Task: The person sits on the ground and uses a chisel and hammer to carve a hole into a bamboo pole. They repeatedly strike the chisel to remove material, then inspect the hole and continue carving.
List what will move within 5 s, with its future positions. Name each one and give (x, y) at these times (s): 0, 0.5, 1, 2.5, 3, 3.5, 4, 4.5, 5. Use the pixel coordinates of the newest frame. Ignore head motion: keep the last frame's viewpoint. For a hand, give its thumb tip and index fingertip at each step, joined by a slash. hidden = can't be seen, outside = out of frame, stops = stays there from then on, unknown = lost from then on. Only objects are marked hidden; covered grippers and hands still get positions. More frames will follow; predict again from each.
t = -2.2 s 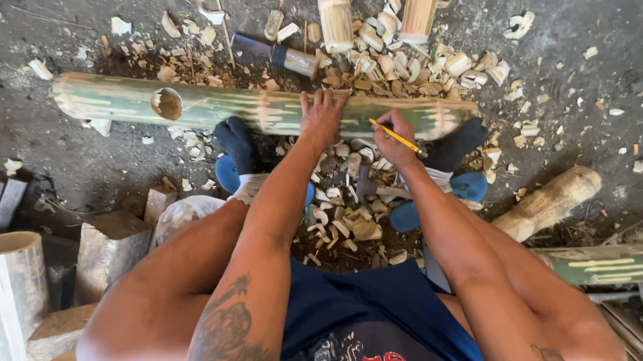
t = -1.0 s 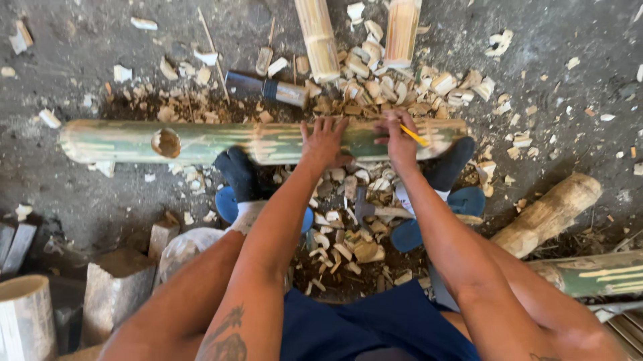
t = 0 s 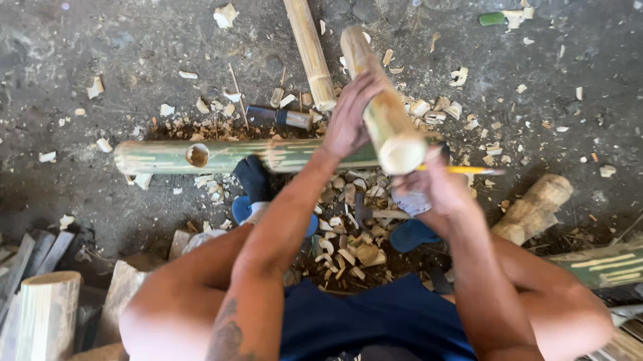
yellow pencil: (460, 169) (386, 186) hidden hidden hidden hidden hidden (378, 175) (353, 188)
pale peeled bamboo tube: (382, 100) (397, 108) (411, 105) (410, 105) (409, 102) (413, 111) (409, 107) (414, 101) (417, 105)
left hand: (388, 122)/(379, 80) (417, 128)/(394, 55) (423, 147)/(416, 68) (430, 153)/(409, 77) (421, 151)/(402, 77) (422, 154)/(403, 84) (421, 152)/(400, 84) stops
right hand: (426, 146)/(400, 154) (366, 186)/(377, 157) (365, 159)/(368, 139) (364, 155)/(363, 142) (364, 154)/(364, 140) (362, 157)/(361, 142) (363, 156)/(365, 140) (374, 159)/(376, 148) (347, 184)/(350, 175)

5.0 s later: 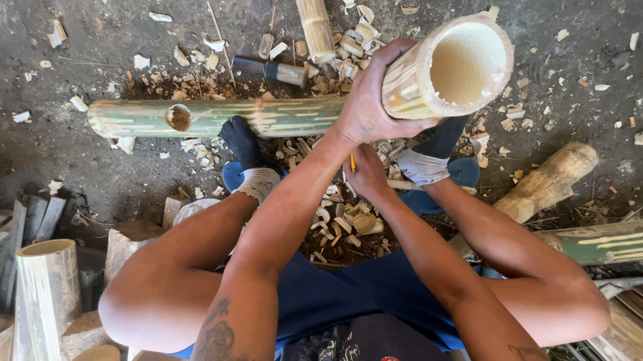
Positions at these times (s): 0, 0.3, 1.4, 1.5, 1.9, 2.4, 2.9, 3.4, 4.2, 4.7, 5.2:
yellow pencil: (353, 160) hidden hidden hidden hidden (347, 66) (375, 89) (402, 110) (345, 183) stops
pale peeled bamboo tube: (427, 80) (422, 88) (422, 87) (423, 83) (428, 50) (424, 15) (395, 7) (380, 29) (364, 12) (396, 7) (396, 7)
wooden-handled chisel: (270, 70) (270, 70) (270, 70) (270, 70) (270, 70) (270, 70) (270, 70) (270, 70) (270, 70) (262, 72) (281, 78)
claw hammer with wooden handle: (399, 185) (399, 185) (399, 185) (399, 185) (399, 185) (399, 185) (399, 185) (399, 185) (374, 179) (369, 156) (380, 146)
left hand: (431, 125)/(409, 45) (424, 130)/(408, 47) (424, 129)/(407, 46) (425, 124)/(406, 41) (430, 103)/(403, 14) (425, 73)/outside (423, 35)/outside (401, 46)/outside (366, 43)/(341, 25) (295, 88)/(299, 66) (300, 70)/(296, 46)
right hand: (346, 156)/(349, 145) (341, 148)/(348, 147) (382, 127)/(386, 112) (383, 124)/(388, 108) (400, 80)/(407, 66) (380, 58)/(380, 52) (379, 82)/(380, 82) (391, 106)/(388, 122) (378, 184)/(380, 171) (353, 144)/(354, 129) (371, 124)/(376, 122)

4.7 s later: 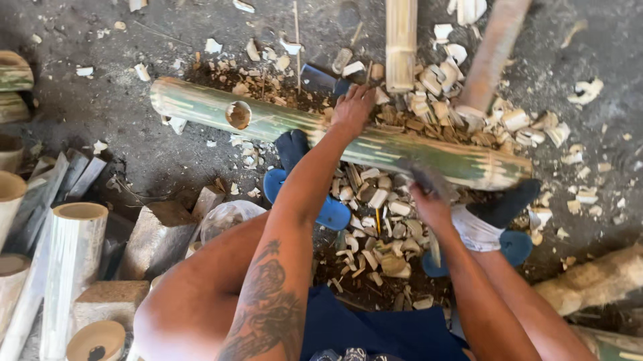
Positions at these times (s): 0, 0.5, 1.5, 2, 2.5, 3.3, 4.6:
wooden-handled chisel: (334, 85) (354, 100) (407, 138) (420, 131) (419, 138) (388, 144) (381, 134)
claw hammer with wooden handle: (430, 206) (443, 195) (469, 204) (466, 202) (518, 127) (405, 165) (305, 80)
left hand: (362, 109)/(373, 88) (375, 94)/(378, 70) (408, 119)/(401, 114) (427, 120)/(425, 111) (439, 131)/(440, 125) (417, 132)/(414, 122) (407, 126)/(405, 114)
right hand: (410, 184)/(416, 169) (434, 168)/(440, 166) (456, 190)/(457, 194) (453, 193)/(454, 195) (515, 178)/(531, 158) (433, 166)/(428, 152) (387, 145)/(401, 127)

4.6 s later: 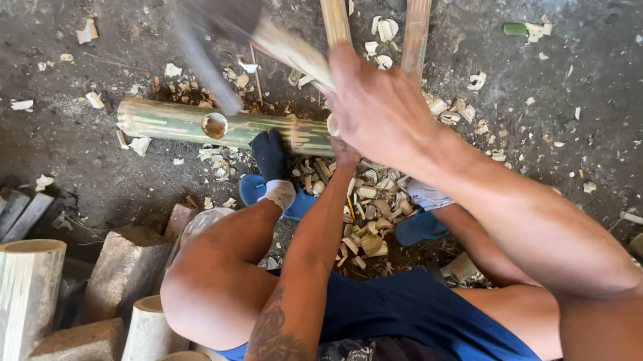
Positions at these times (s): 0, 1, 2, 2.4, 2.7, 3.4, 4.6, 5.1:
wooden-handled chisel: (336, 126) (338, 131) (415, 110) (432, 122) (440, 119) (429, 132) (386, 136) (346, 116)
claw hammer with wooden handle: (286, 48) (416, 184) (512, 174) (561, 189) (502, 155) outside (447, 181) (443, 185)
left hand: (354, 122)/(349, 114) (341, 112)/(339, 110) (433, 118)/(430, 91) (436, 136)/(437, 109) (440, 141)/(440, 108) (428, 148)/(427, 124) (398, 151)/(403, 132) (354, 101)/(348, 93)
right hand: (350, 103)/(357, 88) (405, 174)/(410, 179) (500, 175)/(503, 177) (609, 162)/(592, 164) (501, 170)/(506, 154) (614, 150)/(619, 143) (440, 180)/(441, 177) (434, 188)/(435, 185)

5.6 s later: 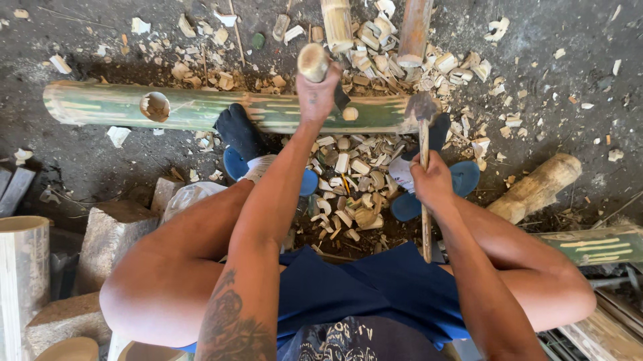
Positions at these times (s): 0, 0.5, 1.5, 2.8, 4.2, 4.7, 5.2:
wooden-handled chisel: (323, 78) (323, 92) (310, 78) (376, 49) (418, 101) stops
claw hammer with wooden handle: (424, 160) (349, 82) (324, 26) (421, 159) (567, 163) (583, 174) (604, 165)
left hand: (337, 67)/(333, 60) (340, 90)/(331, 77) (334, 86)/(327, 73) (390, 60)/(380, 42) (414, 122)/(422, 91) (409, 121)/(417, 89) (410, 119)/(421, 85)
right hand: (413, 159)/(416, 159) (379, 108)/(381, 87) (337, 67)/(339, 31) (417, 162)/(416, 159) (549, 145)/(558, 137) (622, 127)/(604, 123) (596, 132)/(584, 127)

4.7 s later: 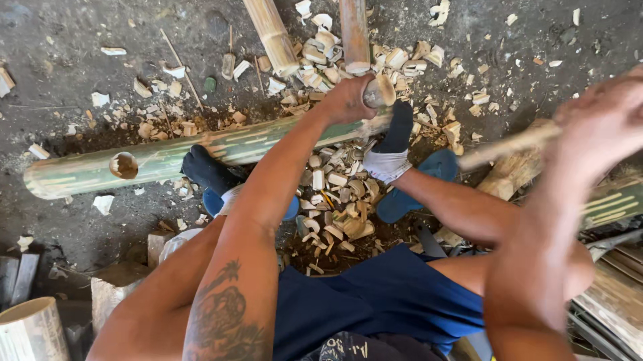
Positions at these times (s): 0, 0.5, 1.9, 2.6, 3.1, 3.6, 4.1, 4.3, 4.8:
wooden-handled chisel: (375, 94) (374, 93) (302, 43) (267, 127) (275, 122) (264, 127) stops
claw hammer with wooden handle: (543, 135) (560, 121) (416, 153) (400, 156) (372, 109) (242, 126) (229, 141) (138, 88) (116, 85)
left hand: (373, 116)/(374, 83) (373, 114)/(376, 79) (272, 17)/(261, 4) (266, 115)/(254, 110) (291, 113)/(280, 108) (283, 117)/(275, 113) stops
right hand: (568, 79)/(550, 79) (544, 90)/(531, 87) (405, 156)/(407, 151) (388, 162)/(389, 157) (372, 138)/(369, 131) (293, 144)/(283, 116) (282, 154)/(266, 127) (236, 141)/(220, 118) (226, 132)/(208, 113)

